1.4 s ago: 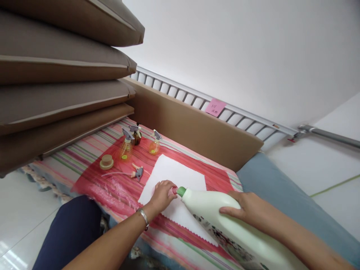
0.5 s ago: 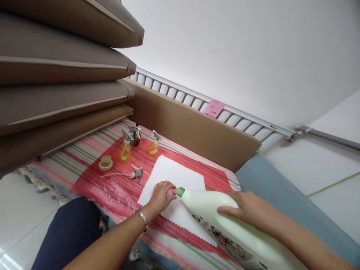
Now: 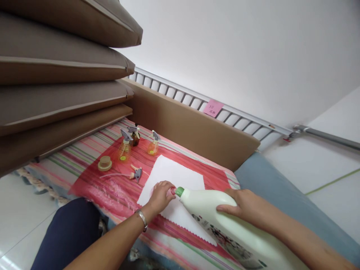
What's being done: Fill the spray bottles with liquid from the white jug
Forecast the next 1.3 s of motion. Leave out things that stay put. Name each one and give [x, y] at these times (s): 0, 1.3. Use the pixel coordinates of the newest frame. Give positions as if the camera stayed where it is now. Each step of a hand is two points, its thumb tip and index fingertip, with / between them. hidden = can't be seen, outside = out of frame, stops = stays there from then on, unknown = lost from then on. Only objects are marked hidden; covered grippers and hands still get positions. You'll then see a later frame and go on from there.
white detergent jug: [235, 228] [212, 188]
pink spray bottle: [170, 194] [163, 192]
left hand: [175, 197]/[176, 190] [169, 186]/[168, 178]
right hand: [219, 205]/[223, 204] [216, 193]/[217, 201]

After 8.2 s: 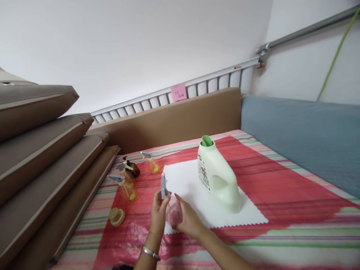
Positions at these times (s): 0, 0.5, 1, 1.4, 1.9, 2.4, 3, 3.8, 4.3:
pink spray bottle: [173, 212] [171, 207] [173, 207] [197, 231] [213, 263] outside outside outside outside
grey and pink spray head: [164, 187] [155, 182] [142, 180] [144, 190] [152, 193] [138, 196] [141, 198] [135, 206] [136, 205]
left hand: [168, 196]/[166, 192] [160, 189]/[157, 186] [150, 188]/[148, 185] [154, 203]/[149, 195] [162, 216]/[158, 197] [149, 221]/[149, 202] [150, 215]/[144, 203] [150, 214]/[151, 199] [151, 216]/[151, 203]
right hand: [176, 224]/[176, 194] [171, 215]/[174, 197] [187, 212]/[183, 191] [207, 242]/[208, 198] [217, 220]/[192, 225] unknown

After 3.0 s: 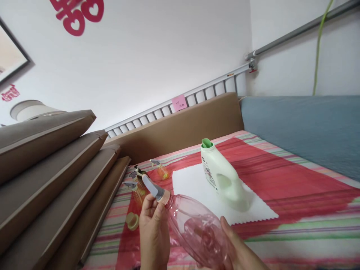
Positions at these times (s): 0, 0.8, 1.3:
right hand: [214, 215]/[194, 225] [213, 259]/[219, 214] [218, 231]/[199, 211]

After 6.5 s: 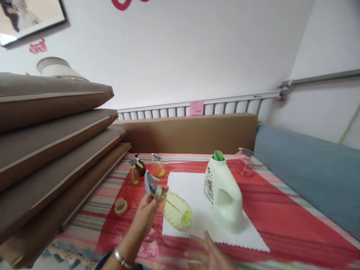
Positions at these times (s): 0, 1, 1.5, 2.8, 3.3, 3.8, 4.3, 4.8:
yellow spray bottle: [176, 211] [193, 246] [191, 249] [200, 219] [184, 212] stops
grey and pale green spray head: [152, 185] [155, 201] [154, 201] [148, 193] [171, 197] [174, 202] [175, 201] [174, 196]
left hand: [158, 196]/[162, 190] [164, 209]/[166, 204] [159, 204]/[164, 209] [157, 192]/[157, 191] [180, 199]/[178, 194] [182, 207]/[178, 200] [182, 203]/[179, 198] [182, 202]/[179, 200]
right hand: [204, 228]/[191, 233] [215, 237]/[193, 225] [210, 267]/[203, 230] [218, 230]/[206, 222] [182, 228]/[188, 200] [185, 232]/[188, 203] [239, 197]/[248, 191] [230, 194]/[235, 197]

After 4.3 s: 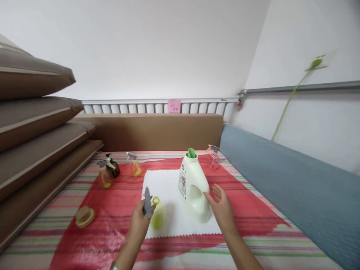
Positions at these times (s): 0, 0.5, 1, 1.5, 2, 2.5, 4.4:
white detergent jug: [194, 187] [197, 191] [213, 219] [216, 222] [217, 219] [218, 218] [218, 209]
left hand: [155, 205]/[153, 198] [155, 203]/[152, 201] [156, 206]/[153, 204] [156, 205]/[153, 205] [157, 206]/[155, 204] [159, 206]/[155, 205] [161, 208]/[156, 207]
right hand: [206, 191]/[213, 184] [199, 189]/[203, 190] [211, 207]/[213, 203] [204, 210]/[205, 204] [201, 205]/[203, 198] [199, 202]/[202, 194] [195, 196]/[200, 189]

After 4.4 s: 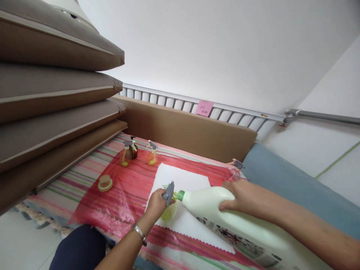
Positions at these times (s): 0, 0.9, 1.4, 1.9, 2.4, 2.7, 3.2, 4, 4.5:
white detergent jug: [245, 227] [245, 228] [246, 227] [247, 228] [246, 230] [240, 235] [216, 188] stops
yellow spray bottle: [169, 210] [168, 210] [168, 211] [168, 212] [168, 212] [168, 210] [171, 208] [187, 208] [187, 208]
grey and pale green spray head: [169, 194] [168, 194] [169, 193] [168, 194] [167, 193] [166, 192] [165, 192] [180, 157] [179, 169]
left hand: [175, 201]/[170, 199] [174, 200]/[170, 199] [174, 200]/[170, 199] [174, 201]/[171, 198] [173, 200]/[170, 197] [172, 198]/[169, 195] [172, 199]/[169, 194] [192, 162]/[191, 158] [189, 173]/[187, 172]
right hand: [222, 204]/[228, 200] [221, 202]/[227, 199] [221, 203]/[227, 199] [220, 203]/[227, 198] [221, 204]/[226, 200] [224, 207]/[226, 204] [224, 190]/[226, 195] [247, 207]/[243, 201] [248, 210]/[241, 205]

